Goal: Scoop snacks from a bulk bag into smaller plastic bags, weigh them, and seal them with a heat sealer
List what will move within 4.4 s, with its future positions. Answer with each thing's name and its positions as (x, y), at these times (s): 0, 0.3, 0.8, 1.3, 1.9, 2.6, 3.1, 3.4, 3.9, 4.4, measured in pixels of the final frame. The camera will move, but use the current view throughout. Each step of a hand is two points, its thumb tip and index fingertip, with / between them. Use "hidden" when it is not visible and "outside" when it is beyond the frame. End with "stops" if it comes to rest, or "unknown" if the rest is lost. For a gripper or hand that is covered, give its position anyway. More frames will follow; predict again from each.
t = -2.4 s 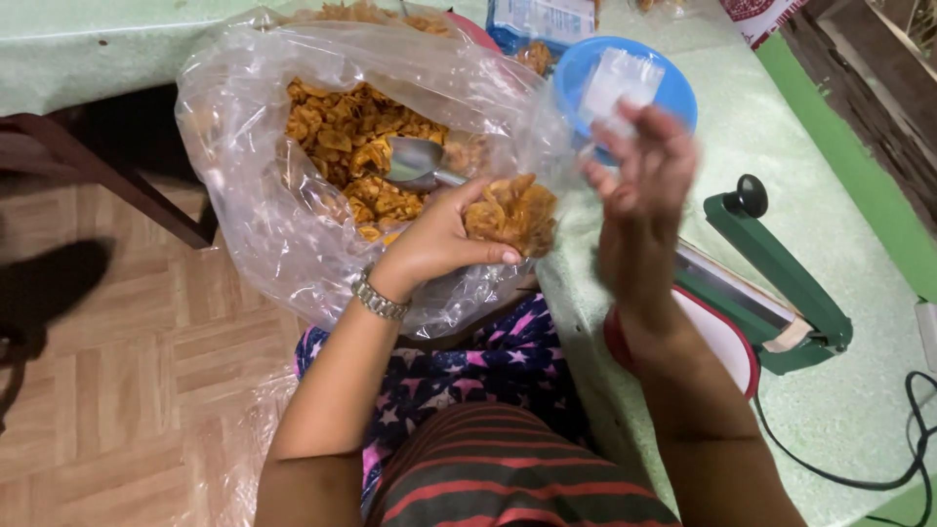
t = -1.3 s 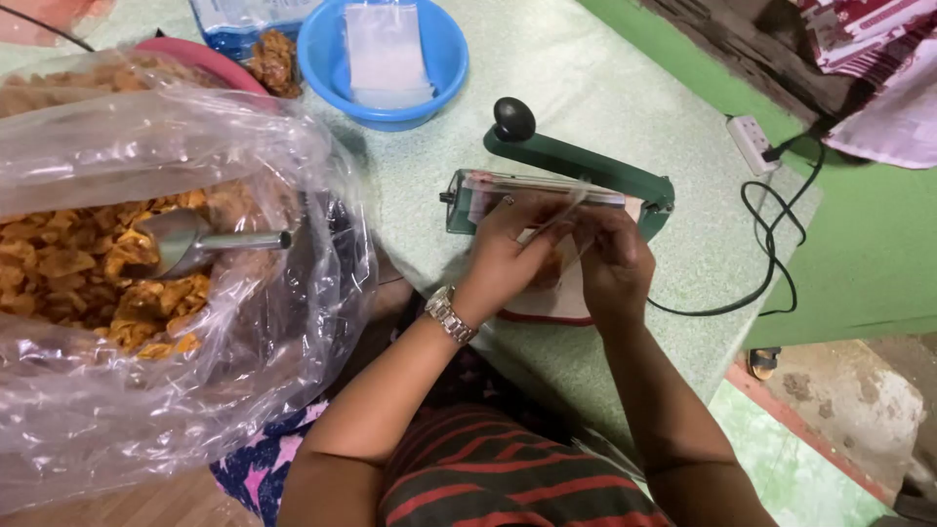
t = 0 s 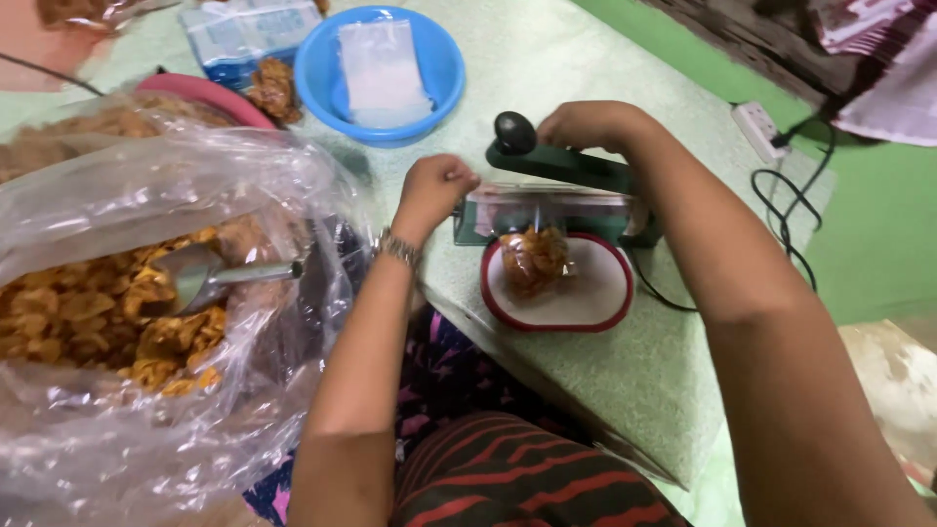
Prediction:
small clear snack bag: (534, 258) (553, 264) (535, 247) (534, 250) (533, 242) (529, 240) (540, 242) (524, 248) (463, 296) hidden
green heat sealer: (559, 187) (559, 187) (559, 187) (555, 191) (564, 187) (571, 193) (578, 191) (569, 192) stops
left hand: (474, 182)/(468, 187) (492, 179)/(491, 179) (499, 165)/(504, 157) (553, 110)/(521, 142) (552, 106)/(526, 130) (562, 106)/(528, 140) (604, 64)/(555, 105) (531, 27)/(552, 47) (447, 276)/(447, 254) (490, 255)/(489, 247)
right hand: (545, 148)/(549, 157) (576, 172)/(556, 169) (571, 161)/(556, 161) (565, 156)/(565, 167) (559, 243)/(565, 199) (543, 244)/(552, 199) (557, 254)/(559, 210) (544, 286)/(542, 234) (505, 318)/(455, 290) (345, 140)/(324, 129)

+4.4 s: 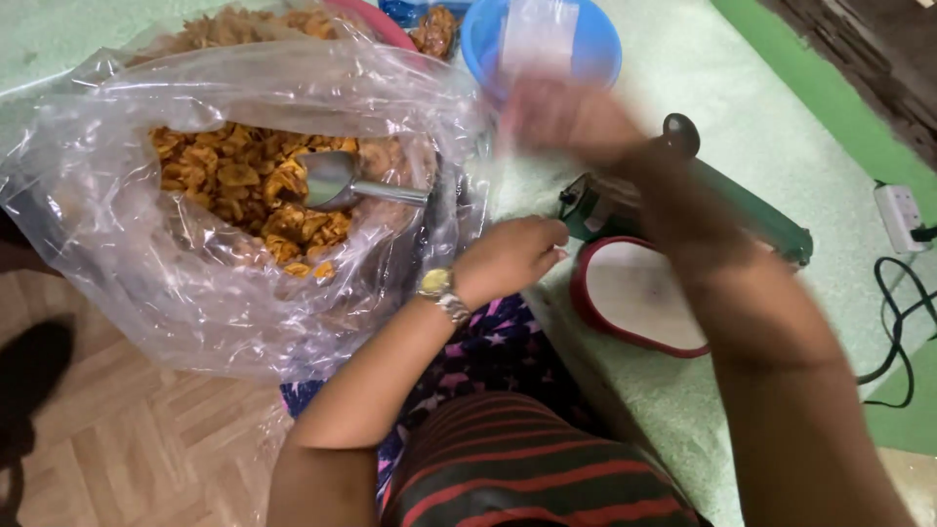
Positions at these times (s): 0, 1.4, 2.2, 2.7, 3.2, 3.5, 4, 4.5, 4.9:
small clear snack bag: hidden hidden (537, 40) (532, 101) (181, 193) (146, 204) (266, 215) (260, 193) (229, 209)
metal scoop: (340, 180) (340, 180) (340, 180) (340, 180) (314, 178) (316, 164) (352, 265) (344, 247) (337, 210)
large clear bulk bag of snacks: (256, 198) (256, 198) (256, 198) (256, 198) (310, 194) (326, 180) (346, 189) (338, 183) (328, 193)
left hand: (615, 250)/(611, 243) (503, 167)/(522, 139) (548, 90)/(542, 68) (513, 77)/(521, 47) (116, 197)/(84, 233) (74, 253)/(67, 237) (278, 304)/(224, 255) (270, 271)/(210, 227) (260, 283)/(154, 257)
right hand: (532, 99)/(521, 84) (502, 221)/(505, 193) (591, 274)/(587, 255) (518, 264)/(511, 253) (368, 194)/(362, 178) (374, 143)/(370, 144) (418, 240)/(430, 244) (410, 255)/(414, 242) (397, 209)/(405, 191)

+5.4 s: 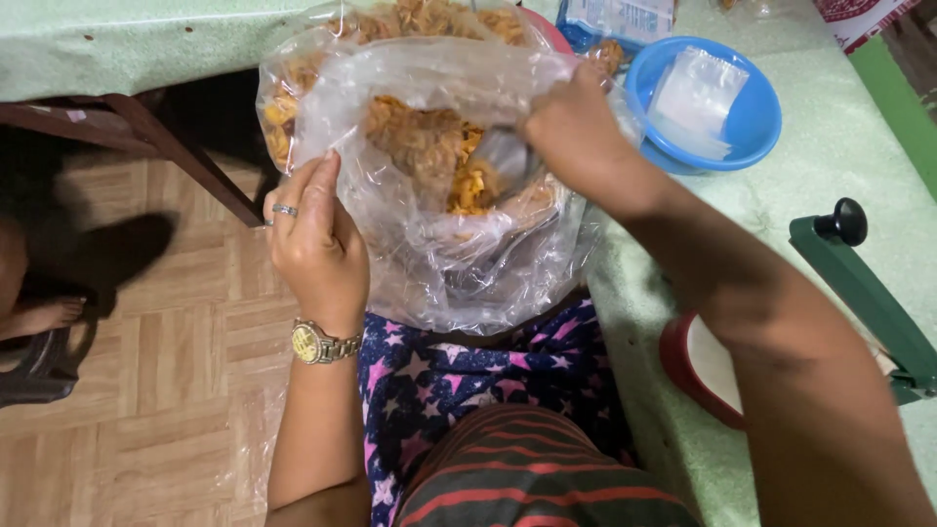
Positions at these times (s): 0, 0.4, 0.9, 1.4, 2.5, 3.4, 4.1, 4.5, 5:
small clear snack bag: (410, 158) (412, 160) (351, 197) (394, 165) (476, 186) (484, 179) (451, 164) (481, 156) (548, 248)
metal scoop: (501, 155) (475, 187) (435, 163) (503, 162) (554, 160) (533, 150) (497, 169) stops
left hand: (314, 198)/(333, 158) (342, 176)/(353, 160) (299, 206)/(292, 189) (364, 203)/(383, 178) (486, 184)/(496, 155) (455, 169)/(467, 163) (452, 157)/(463, 122) (518, 93)/(551, 75) (556, 288)/(539, 218)
right hand: (532, 157)/(548, 148) (516, 196)/(518, 189) (461, 196)/(457, 185) (556, 191)/(551, 170) (611, 179)/(614, 162) (606, 135)/(563, 139) (531, 183)/(521, 151) (535, 172)/(543, 170) (535, 171)/(550, 171)

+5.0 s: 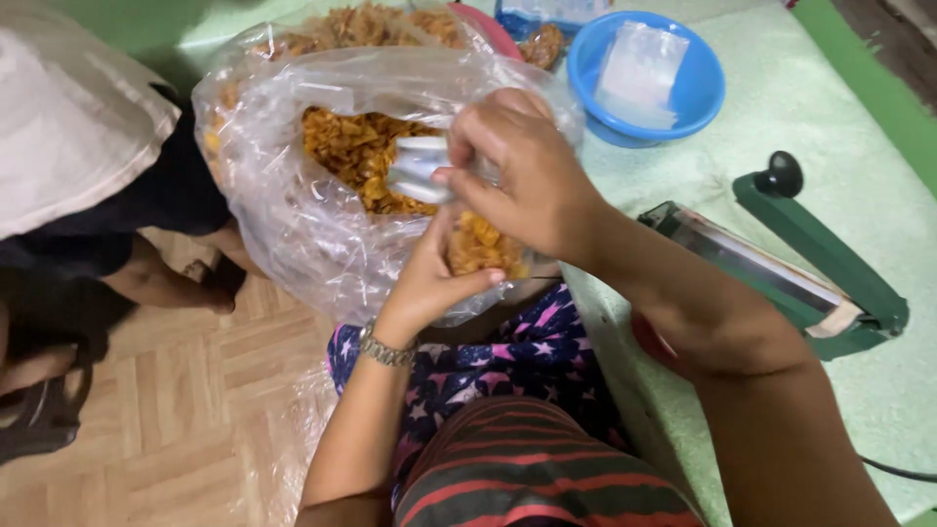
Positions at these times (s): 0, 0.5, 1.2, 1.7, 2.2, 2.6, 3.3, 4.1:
small clear snack bag: (480, 239) (363, 248) (406, 252) (380, 255) (435, 255) (573, 257) (772, 306) (791, 323)
left hand: (499, 277)/(478, 210) (391, 294)/(340, 216) (434, 295)/(400, 233) (421, 295)/(382, 243) (463, 294)/(434, 235) (574, 298)/(572, 233) (774, 356)/(782, 264) (828, 304)/(846, 295)
right hand: (444, 165)/(459, 163) (358, 204)/(352, 190) (385, 249)/(394, 225) (378, 190)/(374, 174) (470, 195)/(463, 165) (656, 229)/(661, 190) (848, 347)/(848, 299) (804, 315)/(842, 298)

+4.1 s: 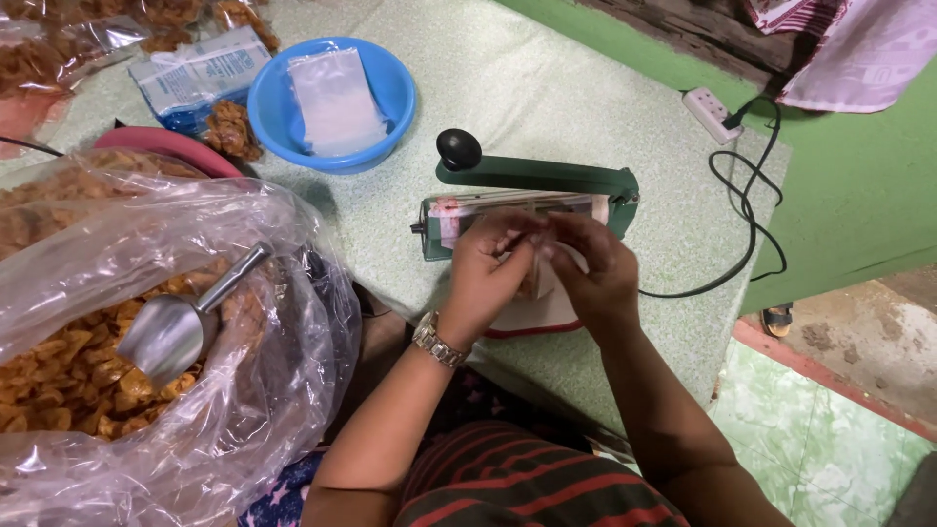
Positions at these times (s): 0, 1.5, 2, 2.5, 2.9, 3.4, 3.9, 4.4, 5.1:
small clear snack bag: (533, 266) (455, 236) (532, 264) (519, 265) (511, 257) (512, 256) (513, 256) (513, 255) (500, 243)
green heat sealer: (533, 195) (533, 195) (533, 195) (533, 195) (533, 195) (514, 197) (510, 190) (507, 188) (526, 189)
left hand: (543, 238)/(547, 224) (372, 211)/(371, 213) (472, 198)/(466, 191) (468, 178)/(472, 172) (467, 176)/(469, 169) (501, 118)/(478, 145) (494, 106)/(485, 139) (488, 101)/(486, 137) (473, 54)/(472, 79)
right hand: (541, 251)/(554, 221) (424, 150)/(420, 153) (546, 167)/(529, 167) (541, 169)/(530, 173) (535, 161)/(533, 172) (524, 162)/(526, 172) (523, 159)/(525, 170) (523, 157)/(523, 163) (562, 128)/(562, 138)

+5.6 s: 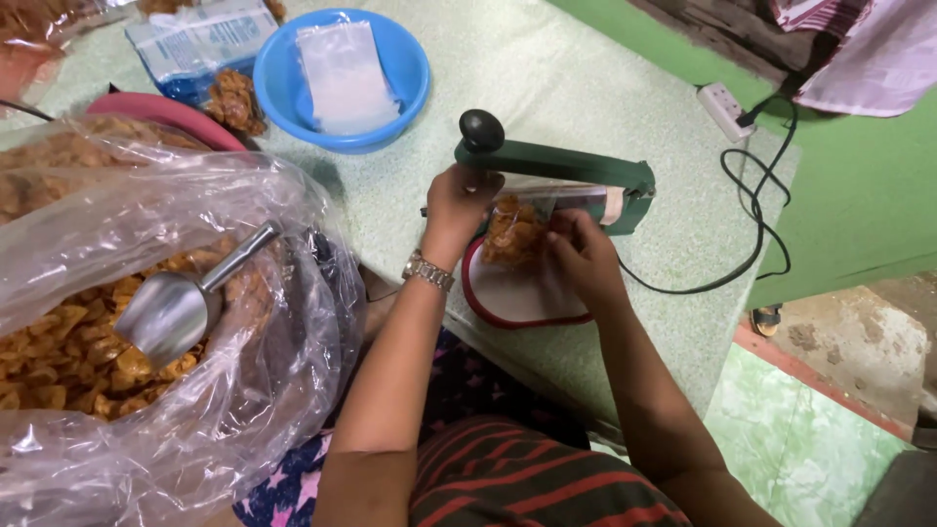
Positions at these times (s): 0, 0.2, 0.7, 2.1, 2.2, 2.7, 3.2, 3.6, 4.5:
small clear snack bag: (515, 231) (517, 234) (468, 246) hidden hidden hidden hidden hidden hidden
small empty clear bag: hidden hidden hidden hidden hidden (338, 73) (338, 73) (325, 77) (270, 401)
left hand: (497, 180)/(487, 172) (492, 188)/(492, 187) (415, 221)/(406, 213) (261, 365)/(244, 350) (259, 368)/(243, 354) (259, 379)/(255, 369) (286, 361)/(281, 352) (269, 368)/(262, 360) (279, 424)/(264, 428)
right hand: (549, 233)/(556, 217) (548, 235)/(551, 216) (481, 270)/(486, 225) outside/(279, 2) (310, 34)/(289, 26) (371, 100)/(363, 109) (331, 98)/(359, 72) (324, 47)/(341, 51) (263, 394)/(249, 386)

